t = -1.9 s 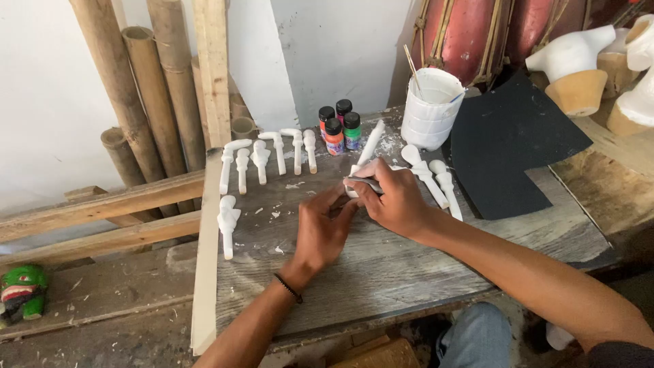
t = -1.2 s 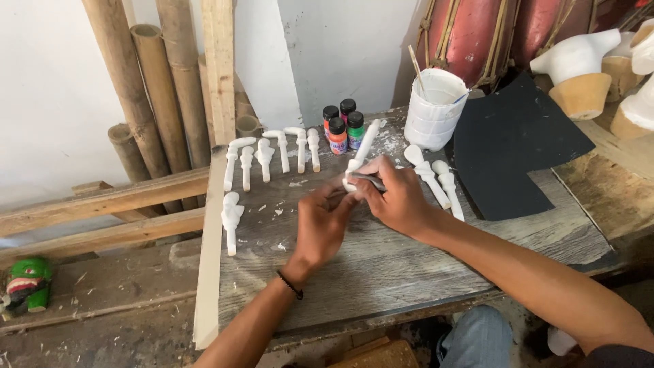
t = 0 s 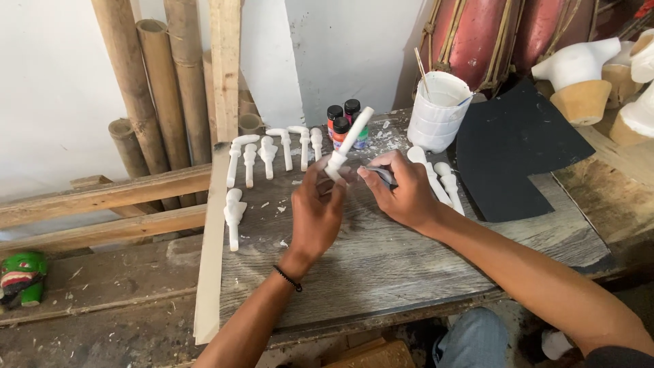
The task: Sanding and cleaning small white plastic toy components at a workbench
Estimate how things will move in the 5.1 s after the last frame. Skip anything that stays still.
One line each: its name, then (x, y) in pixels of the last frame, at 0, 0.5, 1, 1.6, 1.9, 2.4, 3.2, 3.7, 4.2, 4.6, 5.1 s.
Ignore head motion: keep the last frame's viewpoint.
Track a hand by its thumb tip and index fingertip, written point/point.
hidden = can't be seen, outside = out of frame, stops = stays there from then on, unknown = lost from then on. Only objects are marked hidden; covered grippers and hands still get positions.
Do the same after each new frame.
white toy arm with bent hand: (342, 151) (363, 158) (367, 157) (364, 159) (361, 157) (350, 156) (364, 167) (363, 173) stops
folded gray sandpaper piece: (380, 175) (379, 174) (383, 172) (380, 175) (380, 172) (379, 169) (377, 175) (390, 157) (384, 159) (392, 158) (377, 167)
left hand: (343, 181)/(334, 157) (350, 180)/(351, 158) (349, 178)/(355, 161) (340, 178)/(353, 167) (343, 177)/(357, 163) (350, 177)/(359, 176) (357, 190)/(352, 184) (360, 193)/(351, 186) (354, 191)/(347, 183) (360, 195)/(354, 186) (353, 193)/(349, 184)
right hand: (364, 170)/(374, 170) (360, 173)/(375, 173) (357, 161)/(364, 170) (356, 169)/(356, 171) (358, 167)/(354, 168) (361, 163)/(356, 160) (362, 174)/(369, 170) (378, 150)/(385, 152) (371, 156)/(378, 152) (379, 151)/(388, 151) (365, 164)/(371, 162)

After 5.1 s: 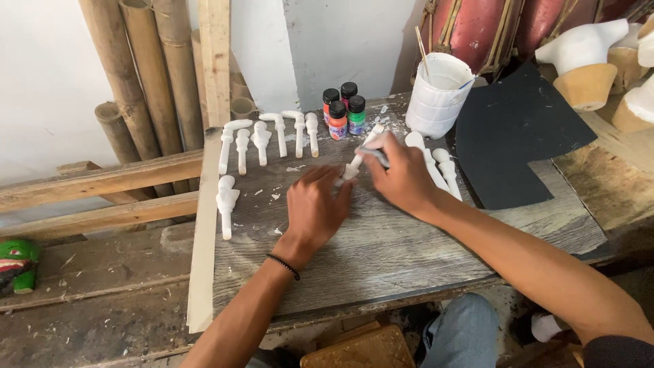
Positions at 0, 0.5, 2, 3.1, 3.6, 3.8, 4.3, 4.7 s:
folded gray sandpaper piece: (374, 155) (364, 167) (366, 166) (365, 165) (370, 159) (374, 155) (374, 155) (386, 145)
right hand: (362, 152)/(368, 150) (352, 166)/(360, 162) (350, 164)/(361, 160) (350, 164)/(359, 161) (358, 156)/(363, 155) (365, 150)/(369, 149) (358, 155)/(364, 151) (373, 141)/(382, 139)

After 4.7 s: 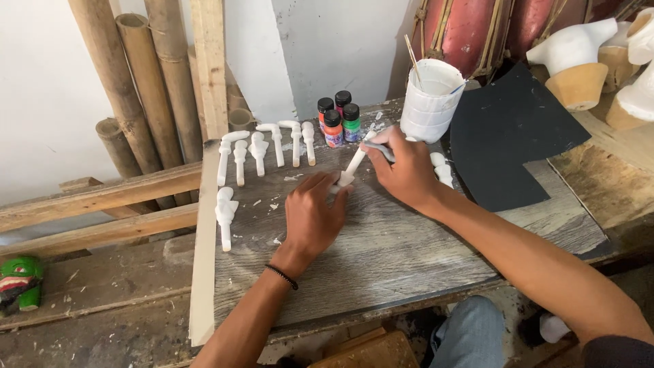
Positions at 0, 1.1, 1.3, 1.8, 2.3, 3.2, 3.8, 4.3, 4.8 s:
folded gray sandpaper piece: (380, 150) (363, 174) (383, 148) (379, 151) (387, 146) (375, 157) (377, 156) (364, 171) (365, 170)
left hand: (350, 188)/(342, 180) (350, 187)/(345, 182) (348, 185)/(345, 181) (348, 183)/(345, 178) (349, 186)/(358, 191) (355, 181)/(347, 176) (351, 182)/(344, 187) (348, 175)/(358, 188) (335, 173)/(350, 196)
right hand: (366, 147)/(376, 144) (352, 172)/(358, 170) (367, 144)/(379, 144) (364, 149)/(372, 148) (372, 141)/(384, 142) (360, 156)/(367, 154) (362, 155)/(374, 152) (349, 170)/(359, 168) (350, 166)/(361, 167)

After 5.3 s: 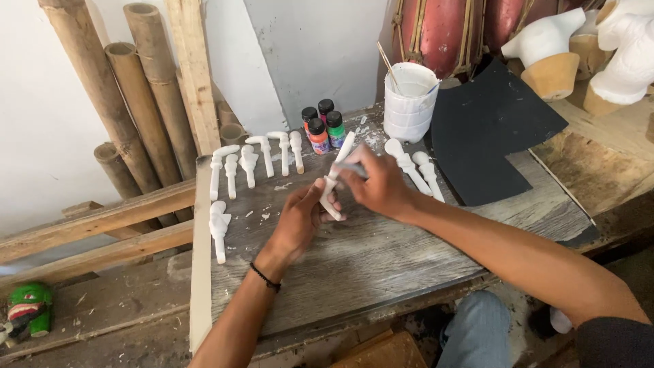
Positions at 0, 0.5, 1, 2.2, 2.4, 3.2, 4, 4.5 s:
folded gray sandpaper piece: (352, 169) (368, 154) (375, 149) (354, 164) (365, 150) (356, 158) (361, 154) (345, 178)
left hand: (320, 180)/(337, 194) (322, 182)/(345, 193) (337, 191)/(343, 204) (331, 189)/(323, 177) (334, 189)/(326, 180) stops
right hand: (332, 171)/(344, 168) (349, 152)/(365, 153) (358, 141)/(374, 145) (337, 164)/(347, 164) (351, 148)/(365, 148) (339, 156)/(355, 158) (344, 152)/(359, 155) (329, 178)/(341, 176)

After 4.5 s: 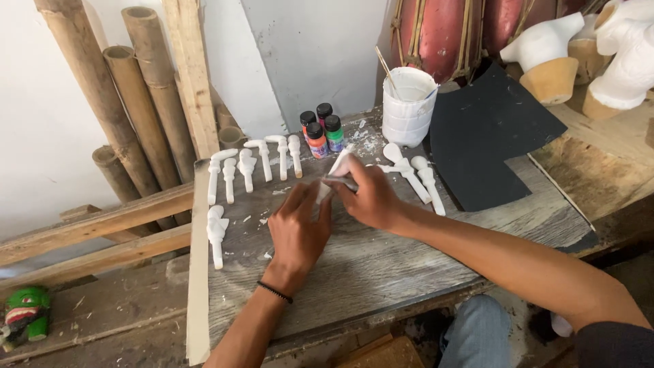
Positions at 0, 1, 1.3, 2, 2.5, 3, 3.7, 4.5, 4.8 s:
white toy arm with bent hand: (330, 177) (334, 176) (333, 178) (330, 176) (333, 179) (336, 176) (320, 168) (330, 185) (329, 199)
folded gray sandpaper piece: (341, 182) (359, 162) (354, 165) (344, 178) (357, 164) (360, 164) (375, 140) (360, 155) (354, 167)
left hand: (330, 193)/(324, 184) (335, 194)/(326, 186) (334, 195)/(325, 186) (330, 196)/(322, 187) (331, 195)/(324, 183) (335, 193)/(327, 183) (313, 186)/(308, 157) (314, 185)/(331, 180) (334, 196)/(334, 186)
right hand: (326, 182)/(337, 180) (339, 159)/(355, 161) (338, 164)/(348, 169) (328, 179)/(335, 178) (338, 163)/(350, 166) (344, 161)/(354, 163) (358, 134)/(366, 135) (341, 155)/(337, 157) (331, 170)/(328, 170)

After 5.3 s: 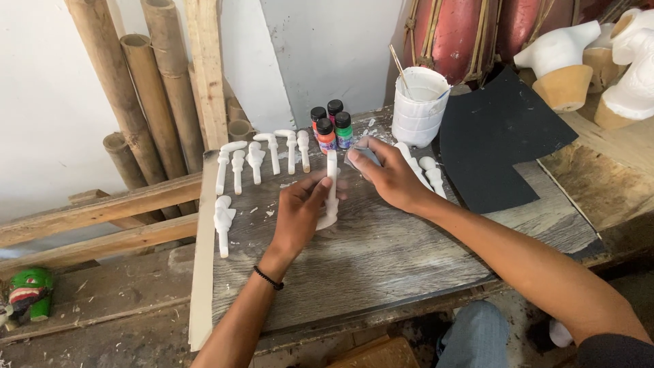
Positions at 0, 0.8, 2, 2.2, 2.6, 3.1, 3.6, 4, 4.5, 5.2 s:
white toy arm with bent hand: (331, 191) (340, 205) (341, 175) (341, 175) (341, 173) (345, 172) (347, 179) (346, 178) (344, 179) (339, 177)
folded gray sandpaper piece: (365, 156) (358, 167) (355, 175) (359, 172) (357, 172) (356, 175) (370, 161) (370, 159) (371, 157) (387, 132)
left hand: (329, 179)/(340, 176) (342, 192)/(350, 179) (342, 193)/(340, 181) (341, 192)/(339, 180) (342, 188)/(345, 187) (340, 190)/(347, 185) (345, 194)/(346, 187) (344, 193)/(347, 186) (344, 196)/(343, 185) (339, 194)/(336, 179)
right hand: (352, 153)/(351, 166) (338, 175)/(335, 167) (343, 171)/(352, 166) (343, 174)/(352, 169) (341, 175)/(352, 172) (342, 170)/(357, 172) (354, 156)/(366, 158) (353, 154)/(364, 156) (352, 155)/(366, 155) (377, 128)/(389, 130)

